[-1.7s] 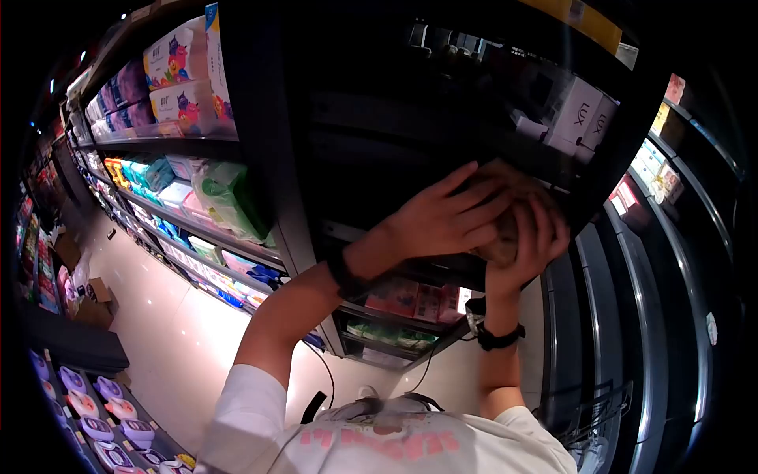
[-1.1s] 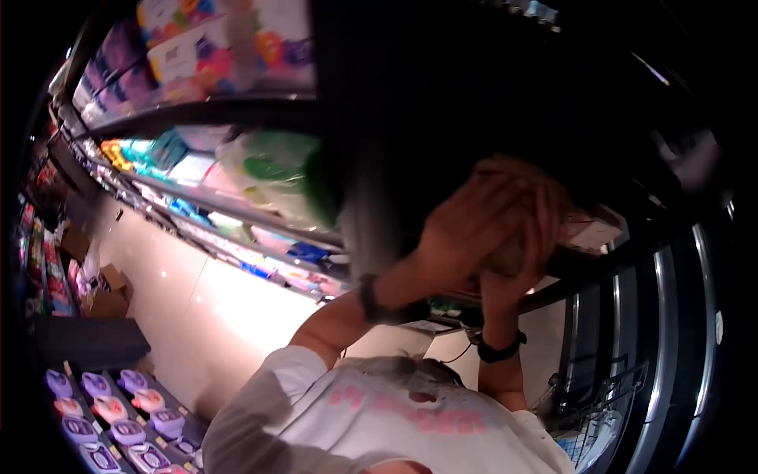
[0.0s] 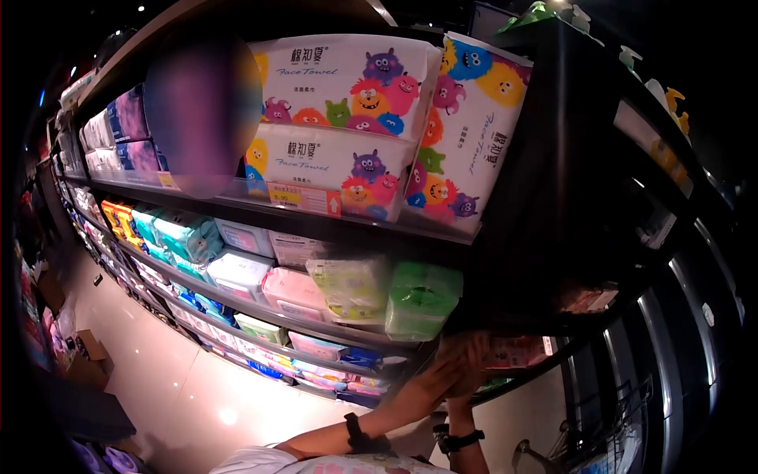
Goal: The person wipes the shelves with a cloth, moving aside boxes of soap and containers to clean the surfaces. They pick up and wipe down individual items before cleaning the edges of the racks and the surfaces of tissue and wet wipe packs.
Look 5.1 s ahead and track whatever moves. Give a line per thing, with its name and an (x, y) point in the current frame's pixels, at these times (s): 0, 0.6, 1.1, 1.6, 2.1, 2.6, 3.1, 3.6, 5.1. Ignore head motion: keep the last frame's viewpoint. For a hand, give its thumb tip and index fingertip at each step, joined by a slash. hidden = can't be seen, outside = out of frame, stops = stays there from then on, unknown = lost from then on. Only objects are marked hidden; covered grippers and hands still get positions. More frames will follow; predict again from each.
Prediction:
brown cleaning cloth: (464, 355) (470, 290) (469, 285) (474, 276) (270, 247) (195, 231) (192, 207) (184, 203) (142, 200)
left hand: (445, 387)/(462, 364) (469, 337)/(485, 307) (461, 334)/(474, 308) (463, 316)/(464, 295) (268, 272)/(257, 235) (192, 254)/(187, 226) (189, 220)/(186, 176) (184, 205)/(179, 166) (143, 208)/(141, 190)
right hand: (460, 358)/(472, 337) (459, 292)/(478, 264) (458, 307)/(477, 280) (446, 306)/(475, 269) (268, 272)/(269, 228) (191, 237)/(203, 206) (193, 221)/(201, 197) (192, 217)/(189, 183) (142, 202)/(147, 180)

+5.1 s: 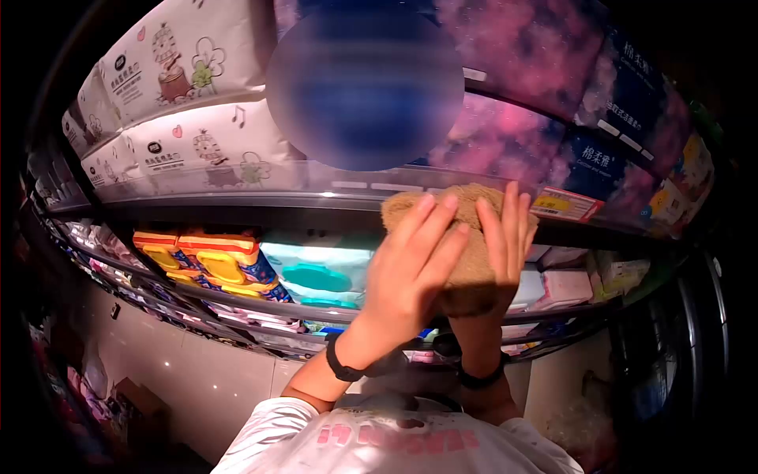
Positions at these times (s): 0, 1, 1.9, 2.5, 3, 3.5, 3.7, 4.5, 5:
brown cleaning cloth: (465, 243) (246, 225) (275, 228) (174, 223) (110, 219) (168, 254) (187, 268) (205, 298) (195, 296)
left hand: (444, 256)/(460, 221) (238, 247)/(234, 215) (269, 242)/(258, 205) (179, 237)/(161, 209) (114, 235)/(101, 213) (176, 281)/(163, 261) (193, 294)/(181, 272) (204, 316)/(198, 298) (194, 312)/(191, 297)
right hand: (442, 245)/(478, 197) (260, 252)/(238, 208) (300, 248)/(283, 203) (198, 245)/(171, 206) (117, 239)/(101, 213) (179, 282)/(165, 260) (190, 290)/(181, 275) (208, 320)/(201, 300) (199, 316)/(190, 295)

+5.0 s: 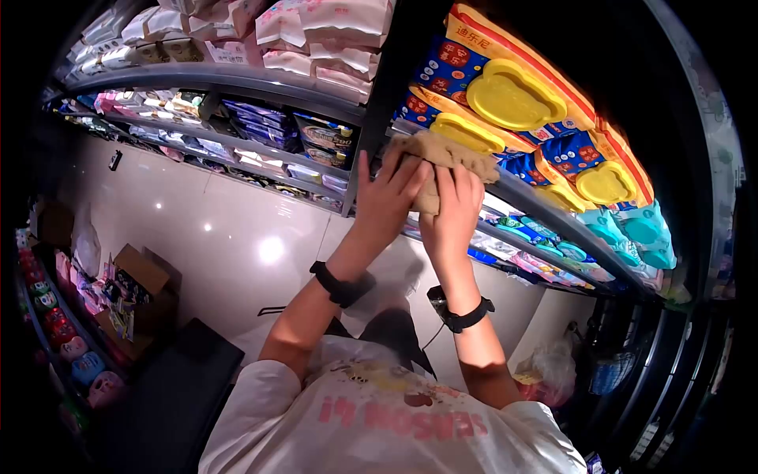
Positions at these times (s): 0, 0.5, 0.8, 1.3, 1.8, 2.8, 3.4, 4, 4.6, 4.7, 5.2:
brown cleaning cloth: (438, 164) (457, 173) (518, 204) (497, 195) (563, 234) (552, 224) (611, 270) (592, 250) (636, 289) (643, 294) (634, 289)
left hand: (413, 185)/(423, 161) (444, 191)/(447, 168) (499, 223)/(513, 202) (481, 208)/(494, 188) (545, 246)/(561, 232) (533, 242)/(545, 226) (600, 283)/(611, 270) (570, 260)/(586, 247) (627, 296)/(637, 288) (633, 302)/(642, 295) (624, 300)/(638, 290)
right hand: (434, 197)/(439, 162) (459, 211)/(460, 176) (502, 231)/(515, 207) (495, 221)/(503, 200) (556, 261)/(564, 234) (543, 253)/(560, 234) (605, 279)/(612, 268) (587, 274)/(595, 261) (629, 301)/(639, 291) (633, 303)/(643, 295) (628, 292)/(636, 286)

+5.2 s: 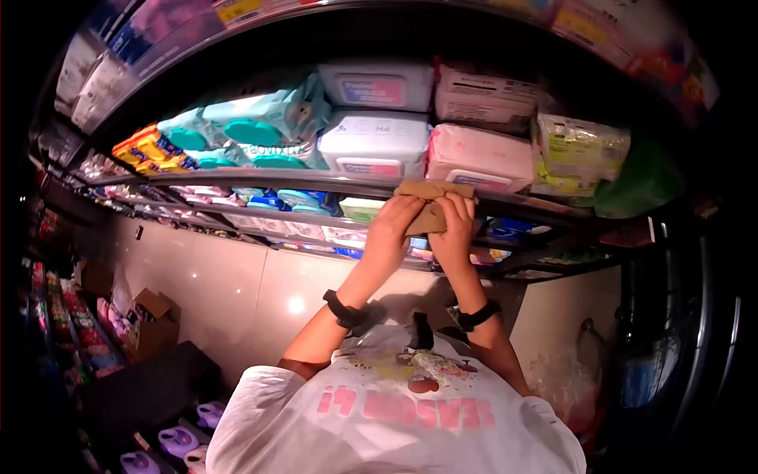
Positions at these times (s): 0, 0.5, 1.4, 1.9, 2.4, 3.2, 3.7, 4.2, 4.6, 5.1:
brown cleaning cloth: (431, 201) (428, 211) (473, 224) (552, 234) (620, 230) (639, 226) (533, 257) (503, 259) (440, 246) (293, 264)
left hand: (401, 227)/(421, 197) (408, 232)/(423, 208) (451, 240)/(468, 225) (529, 250)/(545, 238) (594, 250)/(610, 237) (607, 244)/(627, 239) (529, 266)/(535, 262) (500, 269)/(508, 262) (428, 258)/(439, 245) (289, 281)/(286, 263)
right hand: (434, 215)/(436, 196) (435, 230)/(432, 214) (473, 234)/(478, 226) (553, 236)/(557, 228) (608, 223)/(621, 220) (630, 228)/(637, 219) (537, 255)/(535, 246) (508, 253)/(501, 245) (440, 242)/(443, 235) (303, 259)/(299, 259)

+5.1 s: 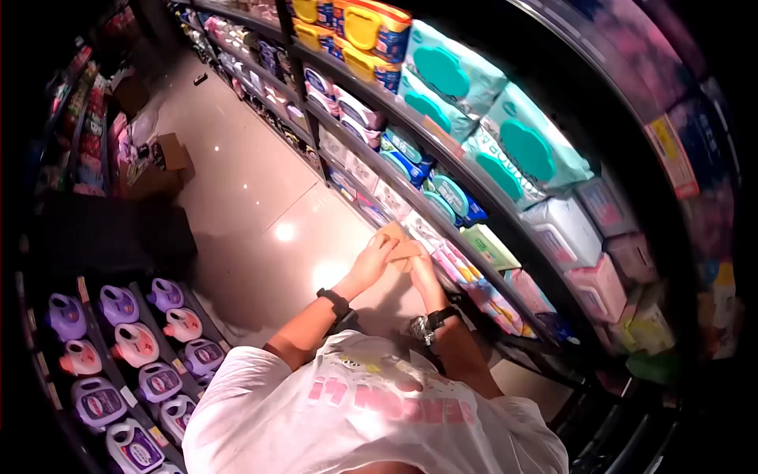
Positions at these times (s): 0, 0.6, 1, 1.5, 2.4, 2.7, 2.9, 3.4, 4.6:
brown cleaning cloth: (398, 242) (320, 191) (286, 68) (269, 39) (257, 35) (251, 30) (252, 33) (233, 23) (229, 20)
left hand: (386, 254)/(396, 238) (314, 193)/(319, 178) (273, 79)/(278, 61) (266, 45)/(269, 32) (250, 36)/(259, 27) (242, 31)/(250, 23) (243, 34)/(252, 25) (226, 24)/(232, 17) (223, 26)/(228, 16)
right hand: (408, 243)/(404, 240) (321, 186)/(315, 179) (281, 85)/(287, 68) (260, 54)/(266, 36) (254, 41)/(261, 34) (250, 39)/(255, 31) (253, 42)/(257, 36) (234, 30)/(236, 23) (227, 27)/(229, 20)

